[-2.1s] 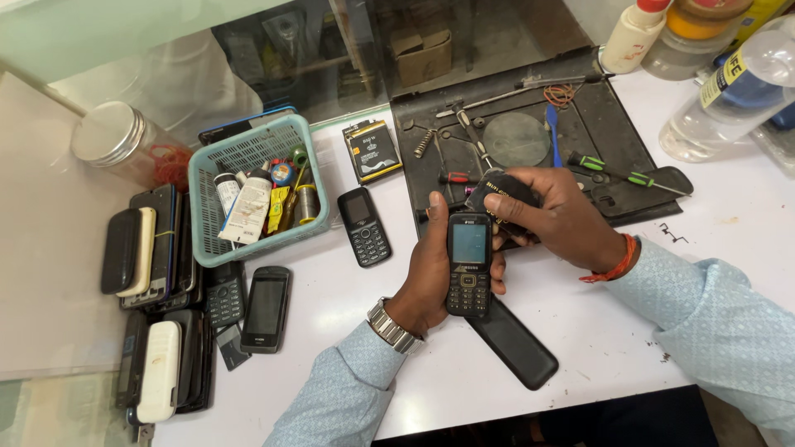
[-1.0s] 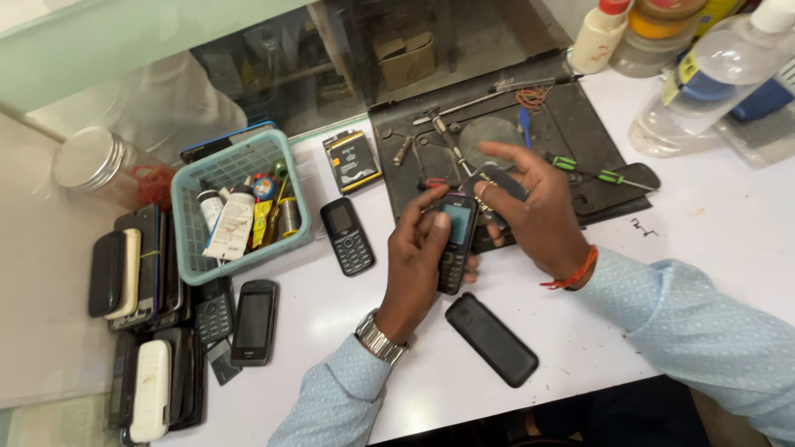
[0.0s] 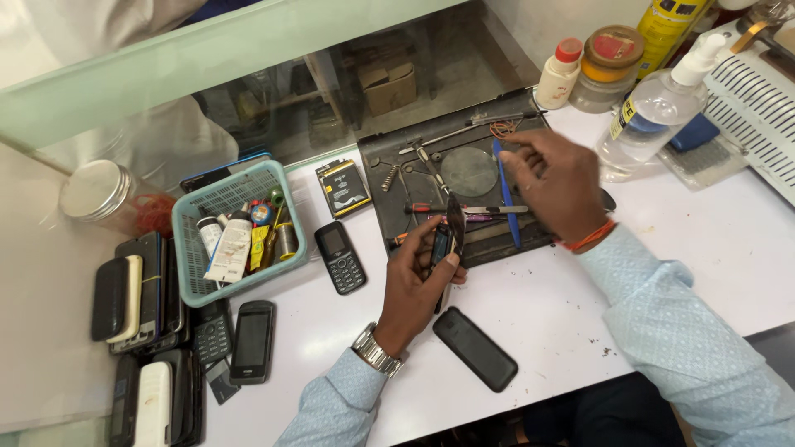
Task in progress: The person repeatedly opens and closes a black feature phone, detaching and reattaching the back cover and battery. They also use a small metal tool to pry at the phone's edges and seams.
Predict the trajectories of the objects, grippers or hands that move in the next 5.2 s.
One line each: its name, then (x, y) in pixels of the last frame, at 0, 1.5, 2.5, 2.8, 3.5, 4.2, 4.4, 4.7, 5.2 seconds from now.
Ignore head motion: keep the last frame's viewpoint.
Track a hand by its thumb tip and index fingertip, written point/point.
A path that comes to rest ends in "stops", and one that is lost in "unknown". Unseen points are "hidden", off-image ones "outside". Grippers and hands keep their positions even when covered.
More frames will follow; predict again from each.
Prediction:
black Samsung keypad phone: (443, 258) (442, 249) (445, 246) (446, 247) (441, 245) (441, 243) (439, 243) (439, 241) (453, 254)
flat black metal pry card: (455, 221) (449, 206) (460, 201) (461, 202) (460, 203) (460, 204) (467, 206) (475, 208) (489, 220)
metal tweezers: hidden (489, 202) (494, 256) (496, 258) (490, 254) (490, 256) (490, 255) (494, 251) (498, 254)
left hand: (454, 257)/(443, 218) (450, 242)/(437, 208) (462, 243)/(440, 204) (463, 244)/(440, 204) (461, 241)/(439, 204) (460, 242)/(437, 205) (463, 244)/(431, 201) (464, 245)/(433, 200) (480, 261)/(459, 204)
right hand: (503, 158)/(512, 139) (495, 210)/(504, 197) (488, 262)/(490, 241) (488, 260)/(492, 238) (484, 261)/(487, 237) (486, 264)/(489, 240) (486, 265)/(487, 240) (492, 259)/(492, 236) (490, 255)/(492, 262)

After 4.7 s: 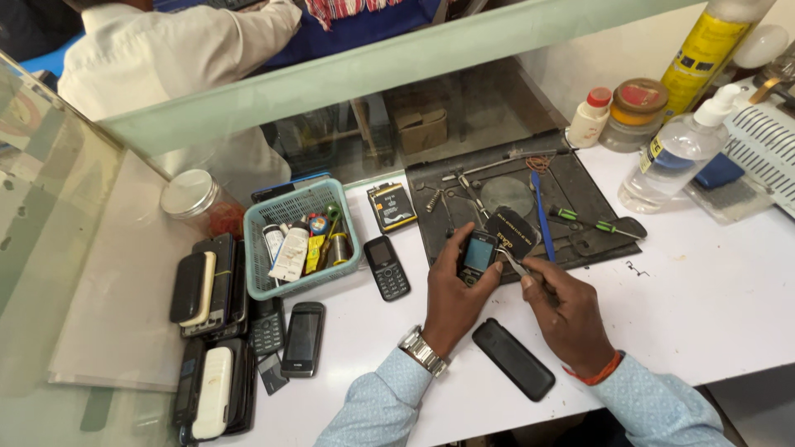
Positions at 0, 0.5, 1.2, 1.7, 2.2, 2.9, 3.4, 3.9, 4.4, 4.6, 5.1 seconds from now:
black Samsung keypad phone: (476, 262) (489, 276) (488, 287) (488, 297) (486, 305) (493, 308) (488, 321) stops
flat black metal pry card: (512, 231) (524, 244) (524, 242) (538, 254) (546, 273) stops
metal tweezers: (527, 276) (531, 278) (526, 275) (522, 280) (517, 285) (518, 284) (509, 298) (512, 302) (519, 303) stops
left hand: (499, 267)/(472, 224) (515, 282)/(495, 230) (500, 267)/(501, 240) (481, 250)/(505, 272) (479, 252)/(514, 276) (483, 257)/(511, 278) (465, 254)/(500, 290) (478, 262)/(502, 295) (479, 262)/(496, 289) (485, 260)/(501, 287) (465, 252)/(497, 289)
right hand: (525, 283)/(525, 262) (523, 279)/(525, 287) (524, 276)/(515, 290) (518, 276)/(512, 290) (510, 283)/(520, 303) (516, 279)/(519, 302) (505, 293)/(517, 308) (502, 300)/(521, 311) (498, 306)/(514, 302) (495, 303)/(509, 298) (497, 301)/(513, 305)

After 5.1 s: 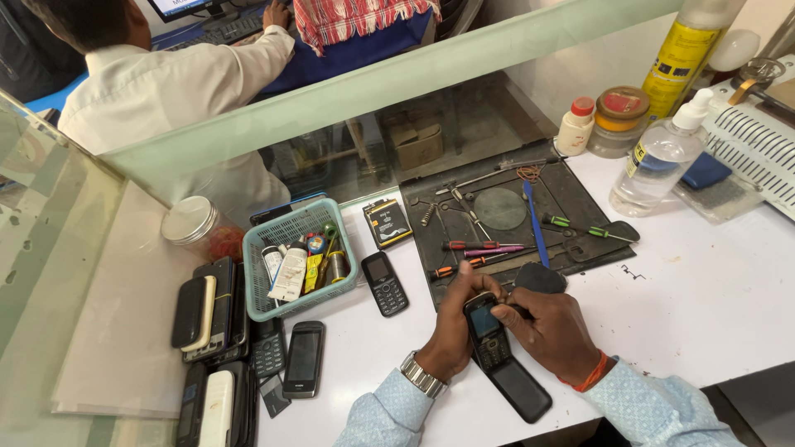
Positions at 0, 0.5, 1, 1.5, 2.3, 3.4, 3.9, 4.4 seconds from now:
black Samsung keypad phone: (488, 332) (485, 337) (487, 337) (485, 329) (484, 302) (457, 298) (451, 286) (445, 290)
flat black metal pry card: (540, 281) (540, 281) (540, 281) (540, 281) (540, 281) (540, 281) (530, 279) (467, 241)
metal tweezers: (518, 310) (515, 314) (511, 314) (511, 307) (516, 291) hidden (573, 254) (573, 254)
left hand: (460, 264)/(494, 300) (460, 265)/(494, 302) (470, 273)/(494, 304) (492, 284)/(492, 302) (503, 287)/(498, 284) (422, 247)/(469, 259) (406, 243)/(457, 247) (402, 253)/(452, 256)
right hand: (495, 312)/(511, 315) (491, 316)/(512, 319) (481, 335)/(512, 321) (477, 356)/(512, 323) (482, 321)/(513, 292) (519, 270)/(553, 260) (505, 285)/(528, 275) (473, 239)/(479, 218)

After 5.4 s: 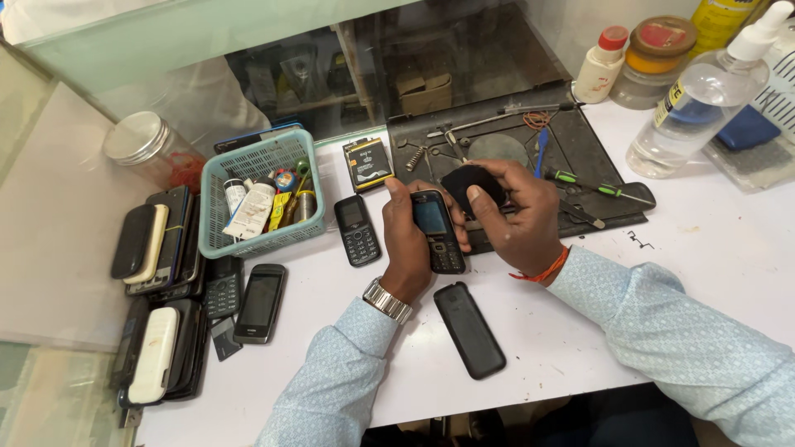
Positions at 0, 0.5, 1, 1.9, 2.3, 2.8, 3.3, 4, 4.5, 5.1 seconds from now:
black Samsung keypad phone: (437, 232) (448, 237) (446, 236) (442, 224) (447, 225) (445, 223) (450, 226) (455, 219) (456, 214) (461, 219)
flat black metal pry card: (472, 187) (477, 189) (467, 193) (463, 190) (466, 196) (465, 192) (467, 200) (472, 186) (462, 204) (461, 218)
left hand: (388, 178)/(444, 204) (409, 199)/(458, 213) (413, 202)/(455, 215) (419, 213)/(450, 216) (425, 214)/(452, 213) (423, 219)/(452, 216) (479, 235)/(466, 217) (431, 192)/(469, 213) (496, 221)/(474, 210) (513, 228)/(488, 216)
right hand: (474, 188)/(473, 167) (476, 188)/(479, 173) (464, 197)/(466, 185) (459, 199)/(461, 188) (467, 203)/(465, 195) (463, 201)/(462, 193) (468, 203)/(469, 196) (468, 186)/(474, 177) (481, 200)/(471, 188) (470, 232)/(470, 203)

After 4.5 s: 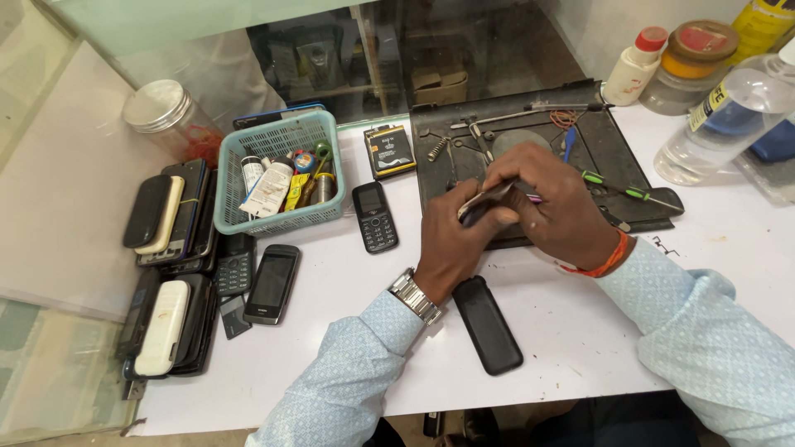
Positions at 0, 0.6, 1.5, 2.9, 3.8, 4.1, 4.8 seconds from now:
black Samsung keypad phone: (476, 207) (481, 213) (476, 211) (460, 203) stops
left hand: (519, 216)/(493, 206) (535, 225)/(508, 211) (467, 203)/(483, 209) (508, 200)/(486, 204) (516, 205)/(486, 202) (517, 210)/(490, 202) (518, 206)/(471, 206)
right hand: (504, 194)/(496, 181) (492, 225)/(494, 196) (488, 189)/(491, 180) (493, 197)/(498, 181) (494, 203)/(495, 184) (494, 206)/(493, 192) (490, 185)/(490, 182)

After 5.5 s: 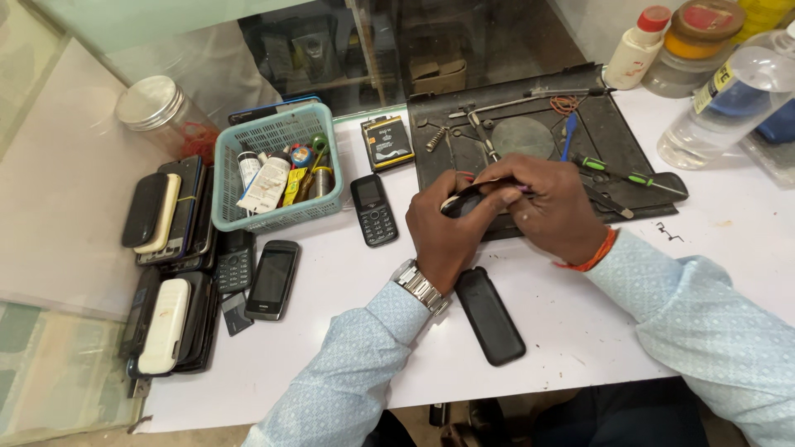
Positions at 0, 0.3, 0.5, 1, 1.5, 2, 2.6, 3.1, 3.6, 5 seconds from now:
black Samsung keypad phone: (461, 204) (460, 207) (465, 211) (452, 204) (449, 204) (489, 200) (502, 208) (511, 198) (517, 168) (486, 196)
flat black metal pry card: (492, 189) (482, 175) (483, 170) (477, 183) (471, 182) (522, 144) (528, 151) (526, 145) hidden hidden
left hand: (514, 194)/(480, 193) (473, 190)/(461, 204) (451, 180)/(444, 204) (469, 177)/(457, 204) (473, 179)/(455, 194) (489, 180)/(475, 156) (498, 185)/(503, 179) (486, 175)/(507, 182) (542, 230)/(490, 139) (534, 201)/(480, 150)
right hand: (494, 190)/(486, 178) (479, 187)/(475, 176) (483, 187)/(484, 172) (480, 197)/(481, 189) (474, 198)/(479, 185) (517, 154)/(530, 117) (521, 149)/(519, 133) (533, 140)/(528, 131) (540, 139)/(531, 134) (492, 173)/(481, 170)

